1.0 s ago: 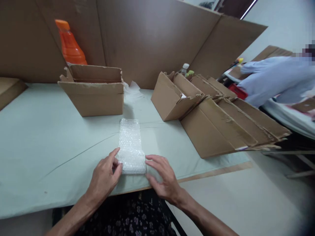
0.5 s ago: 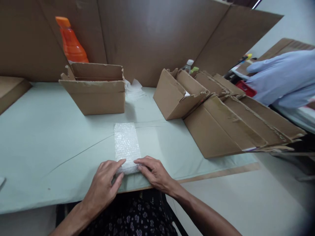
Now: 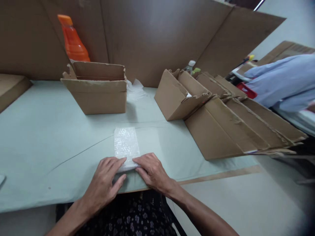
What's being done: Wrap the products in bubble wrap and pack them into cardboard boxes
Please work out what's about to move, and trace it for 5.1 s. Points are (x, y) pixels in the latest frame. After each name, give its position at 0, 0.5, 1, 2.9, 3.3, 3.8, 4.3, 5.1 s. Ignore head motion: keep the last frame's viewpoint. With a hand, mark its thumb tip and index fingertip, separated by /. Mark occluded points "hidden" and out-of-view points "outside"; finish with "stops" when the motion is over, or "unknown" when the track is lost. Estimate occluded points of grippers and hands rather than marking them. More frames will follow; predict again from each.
cardboard box with red snack packets: (97, 89) (97, 89) (97, 89) (96, 135) (96, 133) (96, 134) (95, 132) (79, 136)
bubble wrap strip: (127, 151) (122, 154) (121, 153) hidden (95, 142) (95, 146) (103, 143) (94, 137)
left hand: (122, 171)/(126, 158) (117, 169)/(119, 156) (113, 157)/(110, 147) (54, 166)/(66, 160) (56, 164)/(65, 161) (56, 165)/(63, 163) (56, 164)/(37, 147) (77, 170)/(46, 155)
right hand: (136, 168)/(131, 163) (130, 170)/(126, 161) (129, 164)/(123, 156) unknown

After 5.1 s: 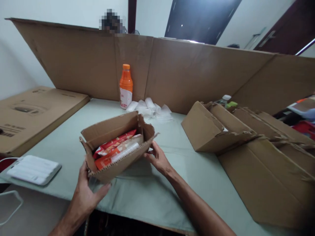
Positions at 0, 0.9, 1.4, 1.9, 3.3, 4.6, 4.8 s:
cardboard box with red snack packets: (118, 149) (80, 111) (62, 87) hidden (87, 91) stops
cardboard box with white product carton: (207, 128) (207, 128) (207, 128) (207, 128) (173, 147) (127, 125) (129, 123)
bubble wrap strip: hidden hidden hidden hidden hidden (159, 108) (173, 101)
left hand: (106, 180)/(89, 158) (82, 127)/(53, 117) (70, 96)/(55, 92) unknown
right hand: (144, 154)/(145, 140) (123, 139)/(126, 127) (124, 141)/(123, 132) (125, 140)/(122, 132) (212, 159)/(207, 159) (163, 112)/(160, 108) (178, 110)/(176, 100)

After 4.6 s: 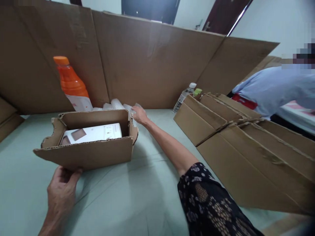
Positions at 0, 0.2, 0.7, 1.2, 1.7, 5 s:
cardboard box with white product carton: (90, 143) (93, 140) (93, 140) (100, 136) (97, 131) (80, 142)
bubble wrap strip: (129, 108) (142, 99) (159, 160) (166, 160) (157, 161) (140, 183)
left hand: (81, 167)/(74, 163) (81, 167)/(74, 163) (75, 170)/(70, 164) (83, 167)/(74, 155) (79, 166)/(71, 157) (78, 169)/(67, 163)
right hand: (135, 113)/(130, 108) (149, 109)/(144, 98) (181, 175)/(170, 174) (127, 153)/(125, 138) (166, 155)/(161, 152) (156, 139)/(152, 138)

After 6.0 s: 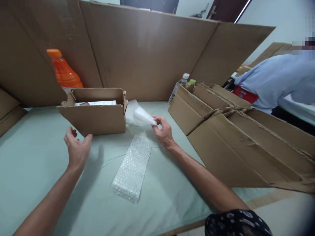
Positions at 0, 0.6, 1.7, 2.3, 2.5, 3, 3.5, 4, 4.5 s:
bubble wrap strip: (132, 168) (132, 168) (180, 159) (168, 178) (168, 179) (168, 179) (167, 176) (167, 220) (132, 177)
bubble wrap strip: (143, 117) (118, 150) (135, 145) (127, 158) (124, 164) (130, 162) (130, 159) (128, 175) (133, 159)
right hand: (152, 127)/(150, 123) (121, 176)/(117, 170) (185, 149)/(181, 144) (158, 144)/(159, 139) (143, 138)/(146, 136) (147, 118)/(145, 118) (159, 144)/(157, 139) (179, 189)/(179, 174) (141, 150)/(140, 138)

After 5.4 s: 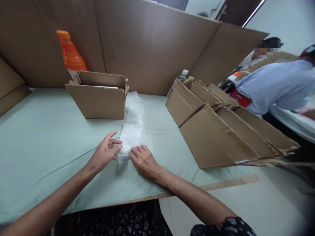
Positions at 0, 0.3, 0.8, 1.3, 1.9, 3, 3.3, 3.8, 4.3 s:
cardboard box with white product carton: (98, 97) (98, 97) (98, 97) (98, 97) (98, 97) (97, 106) (87, 130) (87, 130) (84, 130)
bubble wrap strip: (131, 139) (130, 141) (130, 139) (134, 148) (132, 153) (140, 151) (160, 136) (127, 118) (128, 123)
bubble wrap strip: (132, 134) (130, 139) (130, 138) (134, 148) (132, 153) (140, 150) (160, 136) (129, 119) (129, 123)
left hand: (121, 146)/(119, 135) (119, 161)/(126, 145) (121, 156)/(123, 141) (125, 154)/(128, 143) (121, 156)/(117, 144) (90, 115)/(97, 114) (84, 149)/(94, 142) (83, 139)/(93, 137) (83, 137)/(94, 135)
right hand: (132, 157)/(130, 157) (135, 155)/(132, 159) (133, 158)/(129, 152) (137, 167)/(134, 157) (137, 167)/(134, 157) (144, 149)/(140, 148) (165, 130)/(158, 126) (126, 115)/(131, 117) (126, 119)/(124, 124)

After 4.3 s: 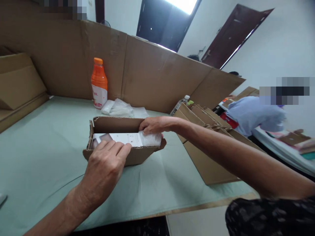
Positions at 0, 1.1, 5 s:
left hand: (124, 149)/(129, 148) (104, 165)/(103, 146) (110, 151)/(109, 145)
right hand: (147, 135)/(144, 139) (173, 137)/(166, 137) (115, 168)/(115, 165)

